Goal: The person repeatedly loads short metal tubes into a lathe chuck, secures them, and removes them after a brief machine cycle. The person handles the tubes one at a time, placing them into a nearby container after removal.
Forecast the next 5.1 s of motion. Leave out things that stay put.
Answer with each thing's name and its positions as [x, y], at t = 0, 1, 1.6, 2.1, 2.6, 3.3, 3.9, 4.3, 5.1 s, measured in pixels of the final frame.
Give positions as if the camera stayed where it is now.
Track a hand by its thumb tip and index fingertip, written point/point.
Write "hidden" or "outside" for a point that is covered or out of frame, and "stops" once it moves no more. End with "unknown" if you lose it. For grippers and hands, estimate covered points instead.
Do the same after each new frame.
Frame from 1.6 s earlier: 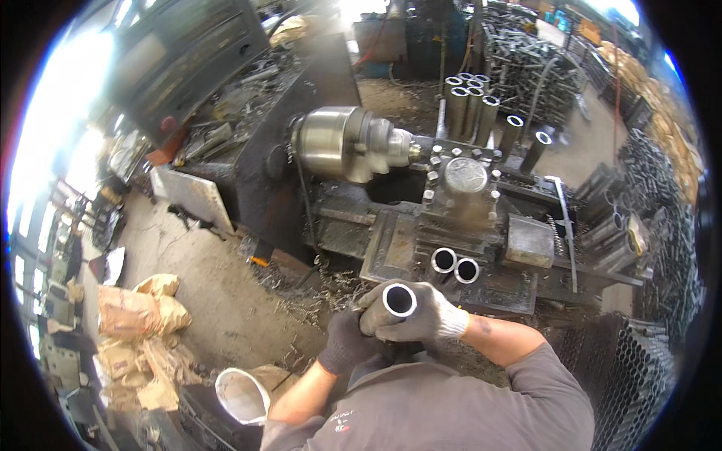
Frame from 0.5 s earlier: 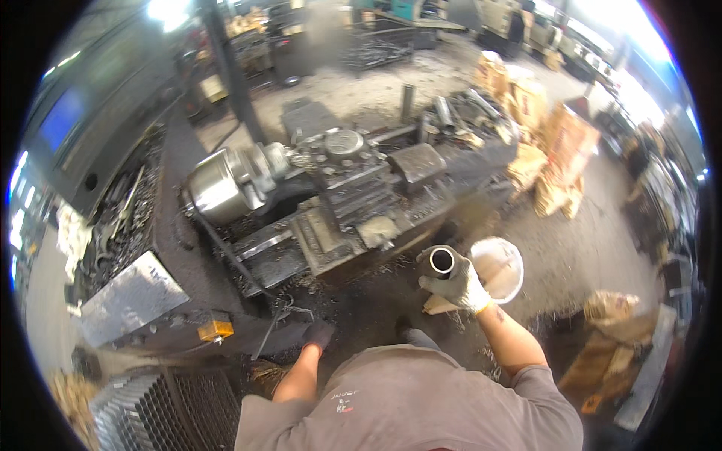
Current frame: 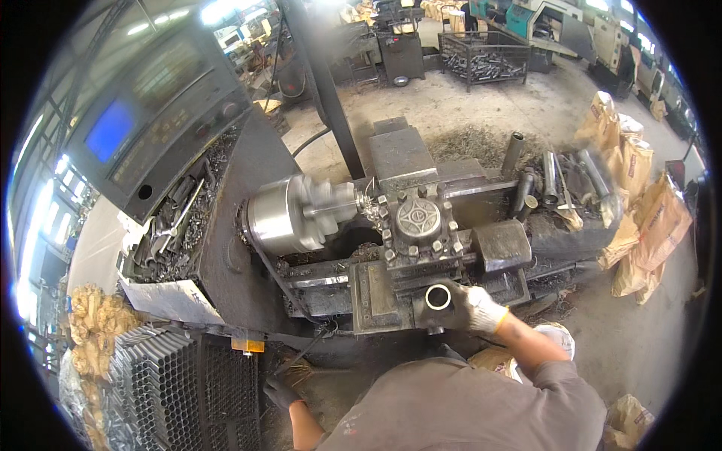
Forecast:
short steel tube: [435, 302] [435, 303] [435, 303] [435, 303] [435, 303] [435, 303] [425, 303] [376, 172] [359, 197]
short steel tube: [361, 201] [361, 201] [361, 201] [361, 201] [375, 199] [549, 225] hidden hidden hidden
left hand: [267, 375]/[266, 378] [328, 388]/[328, 391] [338, 385]/[339, 387] [341, 310]/[333, 302] [369, 201]/[362, 179] [351, 225]/[336, 194] [310, 243]/[294, 205] [284, 337]/[292, 333] [249, 356]/[257, 359]
right hand: [436, 314]/[439, 288] [382, 175]/[371, 161] [427, 101]/[428, 104] [394, 180]/[395, 175] [379, 203]/[386, 197] [538, 260]/[546, 243] [427, 314]/[420, 294] [416, 181]/[411, 167] [369, 200]/[365, 192]

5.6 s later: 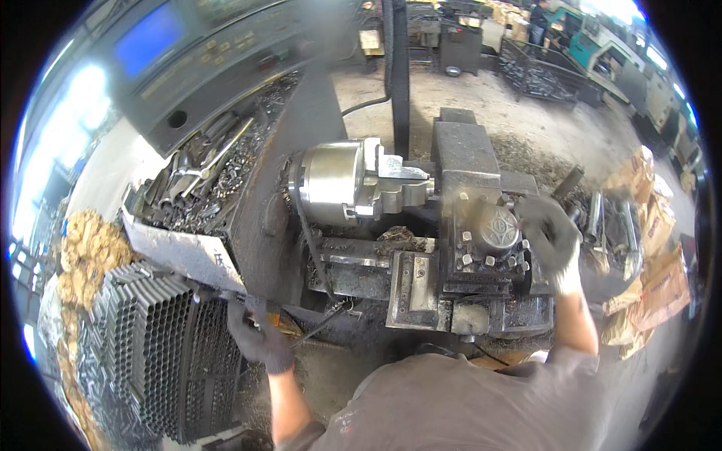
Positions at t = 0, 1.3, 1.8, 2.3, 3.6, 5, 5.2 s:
short steel tube: hidden hidden hidden [138, 382] outside hidden hidden
left hand: [256, 307]/[238, 302] outside outside outside outside outside outside
right hand: [530, 223]/[523, 195] [325, 403]/[319, 395] [200, 418]/[180, 406] [151, 396]/[145, 386] outside unknown

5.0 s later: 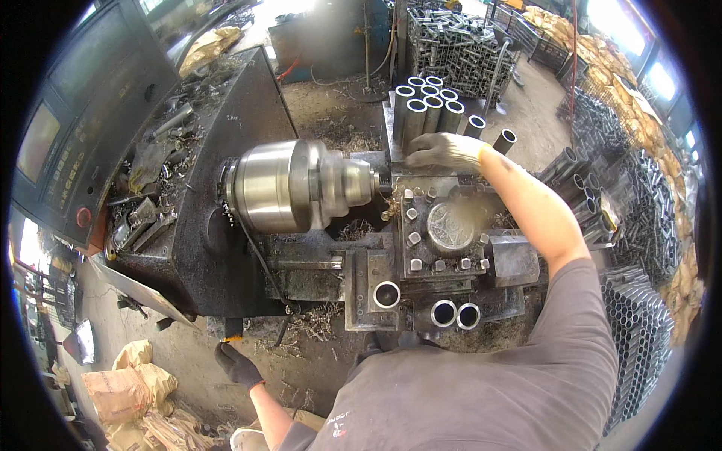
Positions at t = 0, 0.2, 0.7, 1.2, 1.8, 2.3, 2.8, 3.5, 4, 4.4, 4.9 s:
short steel tube: [375, 180] [375, 180] [375, 180] [366, 177] [393, 184] [425, 185] hidden hidden hidden [469, 151] [572, 260]
short steel tube: [386, 297] [386, 297] [386, 297] [386, 297] [386, 297] [386, 297] [324, 229] [396, 183] [379, 181] stops
left hand: [223, 345]/[220, 344] [219, 342]/[230, 338] [288, 332]/[288, 330] [357, 252]/[352, 218] [376, 187]/[375, 168] [390, 228]/[375, 189] [322, 227]/[327, 201] [219, 346]/[234, 346] [217, 342]/[229, 346] [157, 296]/[140, 291] [163, 211]/[141, 192]
right hand: [417, 168]/[416, 157] [384, 196]/[381, 186] [382, 85]/[382, 61] [380, 195]/[383, 183] [395, 192]/[391, 190] [450, 189]/[440, 173] [394, 220]/[379, 188] [418, 197]/[419, 185] [398, 182]/[383, 161] [471, 169]/[473, 153] [570, 256]/[570, 234]

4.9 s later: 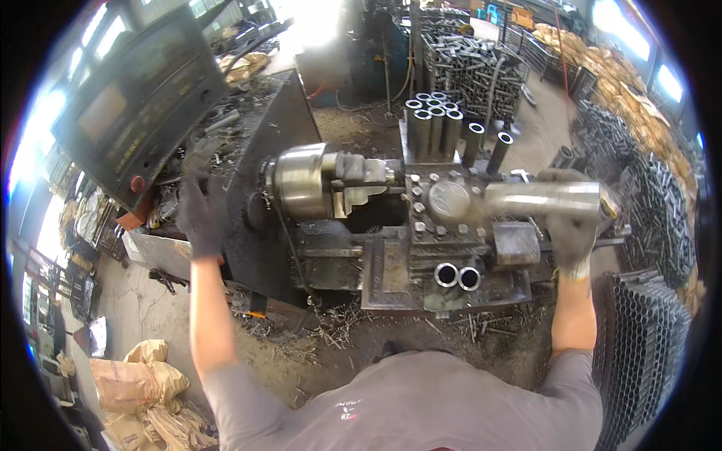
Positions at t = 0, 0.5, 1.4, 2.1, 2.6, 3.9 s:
short steel tube: [541, 200] [417, 369] outside hidden hidden hidden
left hand: [217, 180]/[200, 163] [400, 378]/[389, 369] outside outside outside outside
right hand: [544, 203]/[542, 186] [413, 386]/[395, 370] outside unknown

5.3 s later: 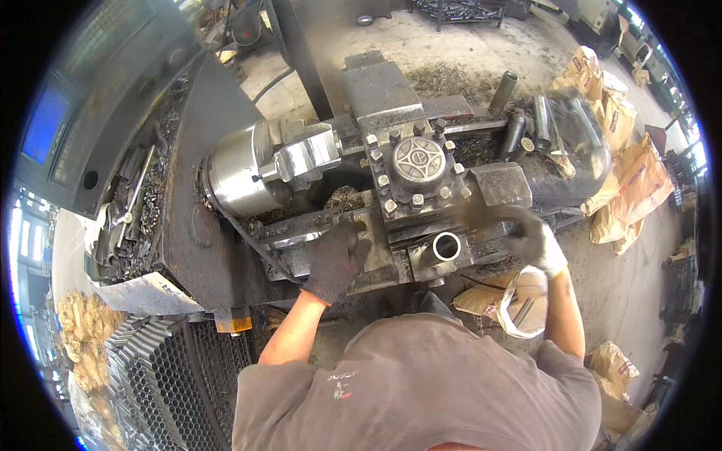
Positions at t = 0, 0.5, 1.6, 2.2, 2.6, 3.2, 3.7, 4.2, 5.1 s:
short steel tube: [440, 251] [369, 114] [339, 138] [339, 139] [339, 139] hidden hidden hidden hidden
left hand: [364, 242]/[359, 225] [270, 183]/[235, 144] [237, 331]/[246, 336] [212, 323]/[195, 327] [169, 111]/[143, 94] [364, 385]/[364, 386] [468, 429]/[474, 426] [427, 433]/[432, 426] [534, 404]/[543, 399]
right hand: [511, 247]/[508, 219] [419, 111]/[406, 97] [348, 134]/[338, 121] [465, 240]/[447, 223] [448, 275]/[430, 264] [373, 329]/[360, 330] [370, 320]/[370, 315] [301, 376]/[299, 373] outside

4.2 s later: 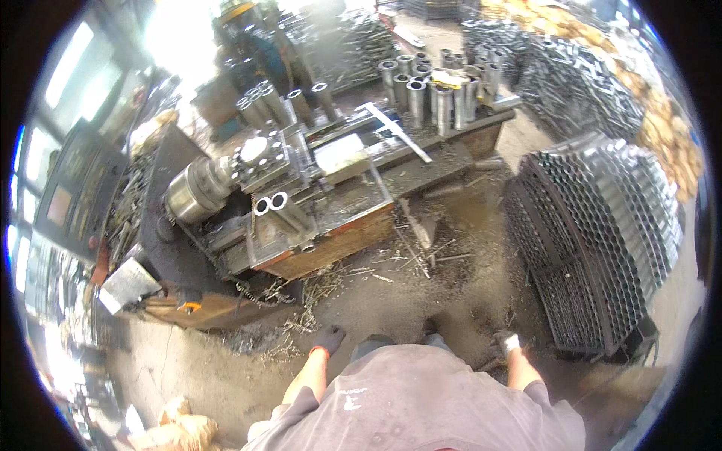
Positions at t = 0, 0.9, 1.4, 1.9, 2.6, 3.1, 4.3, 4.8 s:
short steel tube: hidden [237, 164] [237, 164] [237, 164] [259, 166] [307, 143] hidden [273, 146]
short steel tube: [274, 218] [274, 218] [274, 218] [274, 218] [274, 218] [274, 218] [256, 154] [280, 129]
long curly metal shaving: hidden [265, 201] [265, 201] [224, 143] hidden hidden hidden hidden
left hand: [344, 331]/[341, 331] [240, 346]/[233, 350] [198, 325]/[200, 325] [293, 360]/[288, 359] [302, 341]/[302, 342] [263, 319]/[264, 321] [197, 173]/[203, 169] [216, 203]/[213, 200]
right hand: [491, 340]/[493, 340] [406, 186]/[408, 180] [258, 174]/[259, 167] [208, 115]/[212, 114] [275, 171]/[275, 174] [326, 147]/[323, 145] [260, 125]/[253, 121] [290, 122]/[291, 112]

